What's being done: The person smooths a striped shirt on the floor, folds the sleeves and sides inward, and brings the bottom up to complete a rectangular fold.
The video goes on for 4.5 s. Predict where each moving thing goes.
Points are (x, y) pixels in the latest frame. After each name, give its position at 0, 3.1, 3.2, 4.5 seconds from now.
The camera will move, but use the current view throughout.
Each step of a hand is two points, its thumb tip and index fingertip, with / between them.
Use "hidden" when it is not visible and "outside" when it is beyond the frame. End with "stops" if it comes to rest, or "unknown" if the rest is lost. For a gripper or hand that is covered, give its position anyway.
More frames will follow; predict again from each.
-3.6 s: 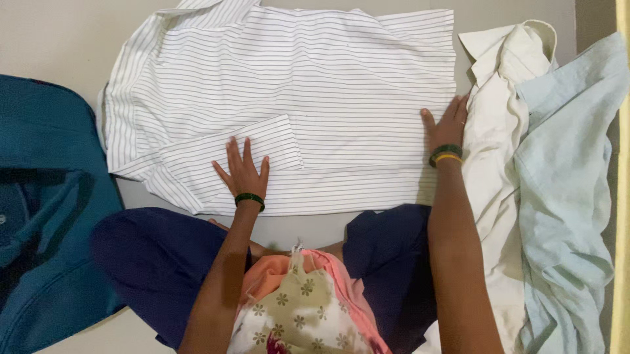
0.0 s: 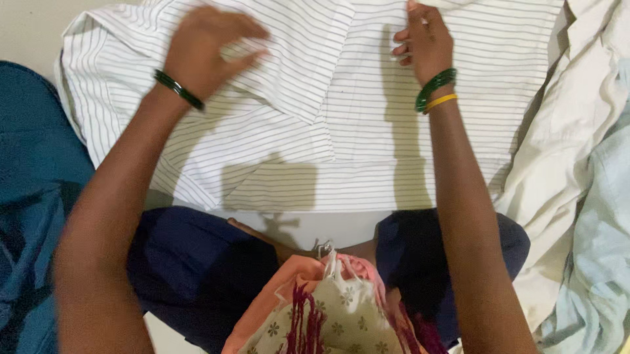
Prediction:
white striped shirt: (315, 98) hidden (309, 82) (309, 82)

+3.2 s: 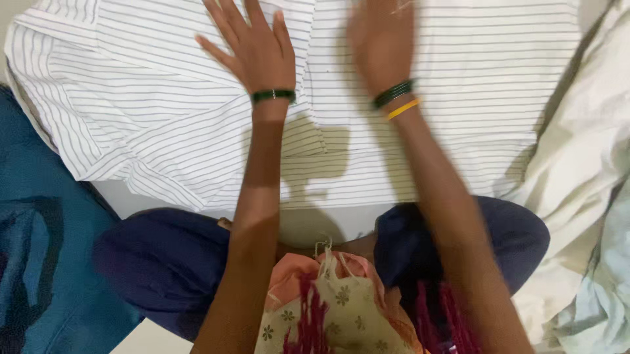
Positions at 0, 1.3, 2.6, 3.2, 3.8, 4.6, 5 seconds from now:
white striped shirt: (310, 88) (310, 88) (310, 88) (310, 88) (310, 88) (293, 55) (315, 78)
left hand: (283, 9)/outside (201, 49)/(159, 13) (218, 97)/(189, 60) (123, 57)/(79, 29) (192, 101)/(150, 59) outside outside
right hand: (333, 28)/outside (404, 12)/outside (275, 120)/(291, 78) (252, 138)/(269, 91) (258, 134)/(276, 87) outside outside

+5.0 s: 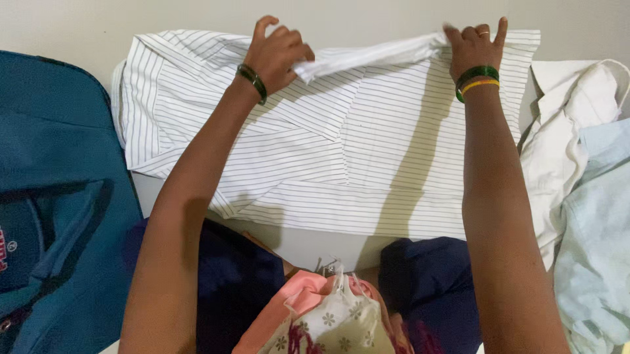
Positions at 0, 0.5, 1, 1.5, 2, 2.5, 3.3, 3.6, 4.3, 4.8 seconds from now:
white striped shirt: (325, 133) (312, 145) (316, 152) (314, 148) (309, 142) (307, 143) (305, 146) (305, 146) (312, 153) (309, 154)
left hand: (300, 67)/(308, 61) (254, 80)/(281, 68) (212, 75)/(215, 56) (284, 75)/(248, 46) unknown
right hand: (466, 51)/(455, 34) (513, 115)/(513, 109) (507, 164)/(517, 127) (425, 102)/(470, 91) (434, 95)/(483, 92) (439, 91)/(490, 94) (481, 116)/(526, 117) (384, 123)/(423, 99) (351, 144)/(357, 142) (356, 146)/(360, 148)

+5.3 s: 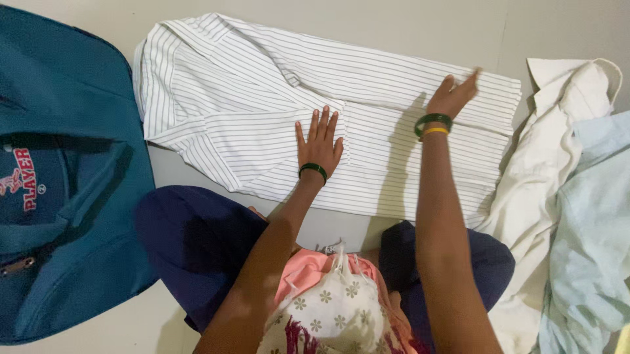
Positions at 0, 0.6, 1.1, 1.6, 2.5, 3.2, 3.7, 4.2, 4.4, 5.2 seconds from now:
white striped shirt: (323, 123) (323, 123) (323, 123) (323, 123) (325, 112) (347, 120) (338, 122) (332, 127) (334, 136) (282, 101)
left hand: (340, 136)/(334, 110) (301, 69)/(288, 41) (294, 87)/(281, 57) (311, 149)/(304, 125) (458, 129)/(469, 105) (517, 93)/(554, 62) (518, 102)/(522, 93) (516, 105)/(517, 109) (472, 89)/(477, 96) (345, 108)/(327, 96)
right hand: (435, 71)/(451, 71) (409, 80)/(442, 64) (455, 102)/(497, 92) (354, 162)/(380, 135) (475, 214)/(494, 205) (472, 208)/(502, 201) (468, 200)/(485, 192) (476, 215)/(530, 190) (410, 215)/(436, 182) (322, 198)/(313, 178)

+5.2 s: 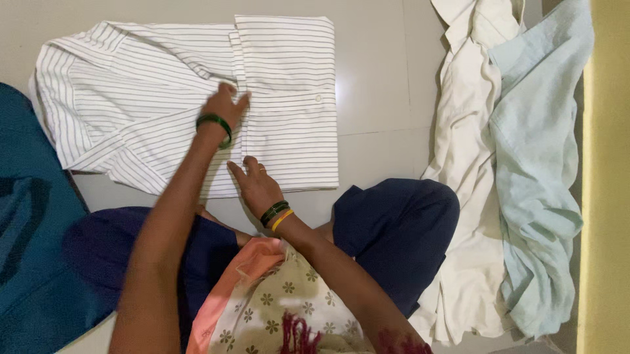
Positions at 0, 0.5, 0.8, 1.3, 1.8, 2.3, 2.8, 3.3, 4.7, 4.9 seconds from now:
white striped shirt: (192, 103) (201, 118) (203, 121) (203, 121) (203, 121) (206, 118) (207, 119) (199, 119) stops
left hand: (248, 95)/(232, 89) (244, 154)/(250, 144) (294, 160)/(290, 136) (291, 161)/(269, 132) (275, 154)/(262, 127) (256, 102)/(253, 108) (259, 113)/(256, 123) (286, 113)/(285, 94) (298, 76)/(290, 52) (281, 74)/(272, 51)
right hand: (246, 183)/(231, 165) (274, 168)/(272, 163) (298, 154)/(307, 135) (291, 158)/(307, 136) (290, 162)/(309, 139) (269, 124)/(267, 113) (269, 118)/(270, 109) (296, 111)/(311, 91) (303, 83)/(313, 64) (293, 69)/(308, 48)

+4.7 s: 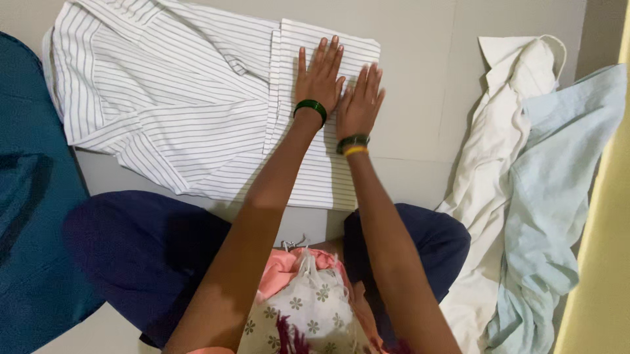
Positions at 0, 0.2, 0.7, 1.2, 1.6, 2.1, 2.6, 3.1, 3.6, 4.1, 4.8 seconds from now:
white striped shirt: (222, 103) (222, 103) (222, 103) (222, 103) (222, 103) (222, 103) (267, 101) (298, 111) (347, 127) (352, 131) (315, 115)
left hand: (343, 77)/(339, 46) (324, 71)/(319, 41) (305, 70)/(288, 35) (302, 102)/(293, 72) (315, 144)/(310, 113) (294, 164)/(287, 139) (153, 126)/(129, 132) (210, 100)/(193, 75) (357, 208)/(377, 180) (311, 214)/(327, 194) (318, 202)/(306, 188)
right hand: (347, 87)/(363, 67) (340, 68)/(361, 46) (359, 74)/(396, 65) (332, 110)/(358, 88) (365, 127)/(384, 104) (318, 170)/(342, 145) (313, 190)/(331, 160) (328, 179)/(338, 156) (401, 161)/(394, 149) (416, 144)/(424, 139) (388, 144)/(400, 122)

